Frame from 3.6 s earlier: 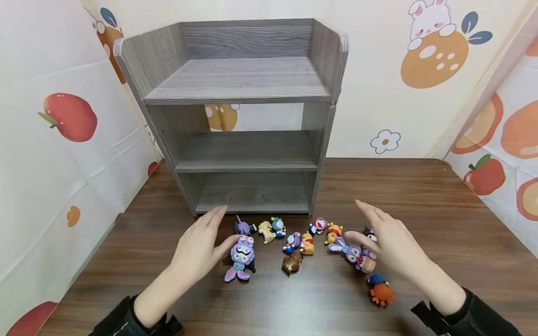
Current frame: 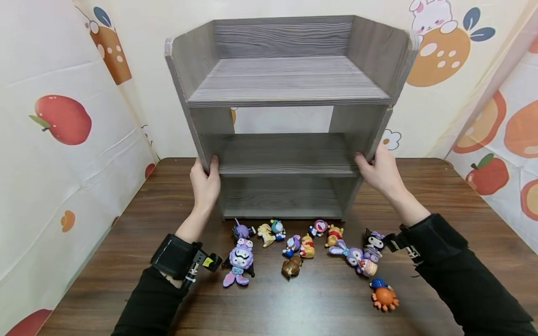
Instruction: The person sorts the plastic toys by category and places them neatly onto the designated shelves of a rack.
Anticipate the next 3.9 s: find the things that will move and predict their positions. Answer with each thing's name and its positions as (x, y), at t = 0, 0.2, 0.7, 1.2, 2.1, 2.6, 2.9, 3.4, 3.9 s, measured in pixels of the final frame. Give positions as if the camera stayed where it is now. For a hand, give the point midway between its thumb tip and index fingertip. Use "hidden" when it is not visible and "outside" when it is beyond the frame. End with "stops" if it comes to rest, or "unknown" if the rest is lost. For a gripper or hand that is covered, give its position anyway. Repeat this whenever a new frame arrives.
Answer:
gray wooden three-tier rack: (285, 133) (295, 133) (300, 133) stops
purple bunny figure with cake: (356, 258) (356, 258) (356, 258) (356, 258) (356, 258) (356, 258) (355, 257) (356, 256) (356, 244)
left hand: (213, 154) (223, 154) (229, 153) stops
right hand: (363, 146) (373, 147) (380, 143) (379, 160) (350, 233) (349, 254) (351, 258) (355, 259) (351, 242)

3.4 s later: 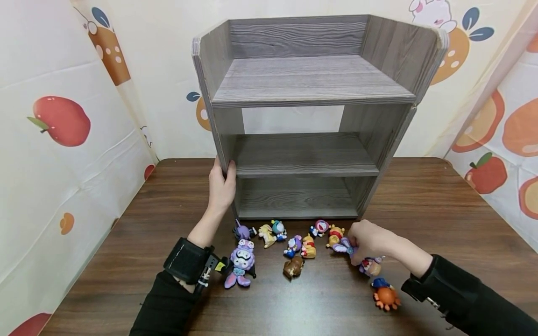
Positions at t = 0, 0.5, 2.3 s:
purple bunny figure with cake: (357, 256) (357, 244) (394, 69)
right hand: (356, 259) (353, 242) (398, 66)

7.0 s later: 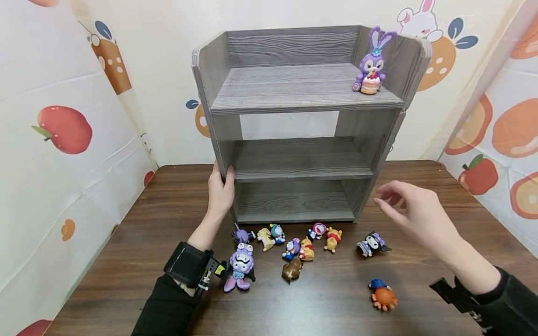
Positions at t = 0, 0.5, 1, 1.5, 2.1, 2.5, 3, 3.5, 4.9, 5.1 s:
black Kuromi figure with striped bow: (372, 245) (372, 245) (372, 245) (371, 245) (371, 241) (369, 236) (367, 240) (367, 240) (361, 193) (364, 167)
right hand: (380, 200) (382, 219) (381, 230) (378, 238) (377, 240) (373, 235) (367, 241) (365, 241) (361, 194) (362, 168)

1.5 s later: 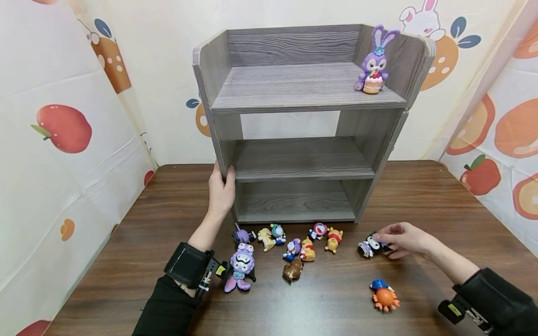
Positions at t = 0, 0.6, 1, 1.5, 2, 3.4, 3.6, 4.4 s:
black Kuromi figure with striped bow: (372, 245) (372, 241) (371, 237) (369, 240) (369, 241) (364, 194) (367, 168) (343, 75)
right hand: (379, 239) (378, 241) (375, 235) (369, 242) (367, 242) (363, 194) (364, 169) (341, 77)

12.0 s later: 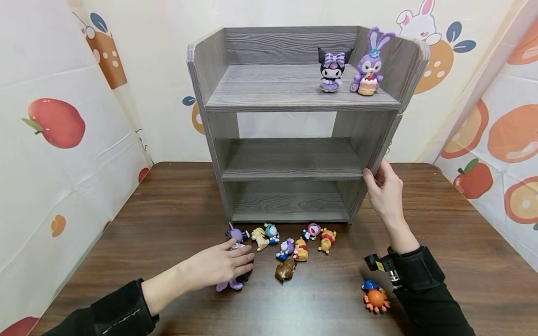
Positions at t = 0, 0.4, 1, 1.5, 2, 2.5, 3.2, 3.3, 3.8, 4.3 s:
Kuromi figure in purple bunny hood: (236, 265) (236, 265) (241, 269) (246, 257) (249, 252) (250, 253) (250, 258) (250, 258) (250, 253) (249, 249)
left hand: (241, 270) (243, 271) (241, 263) (248, 260) (250, 258) (248, 250) (250, 253) (249, 255) (248, 259) (252, 254)

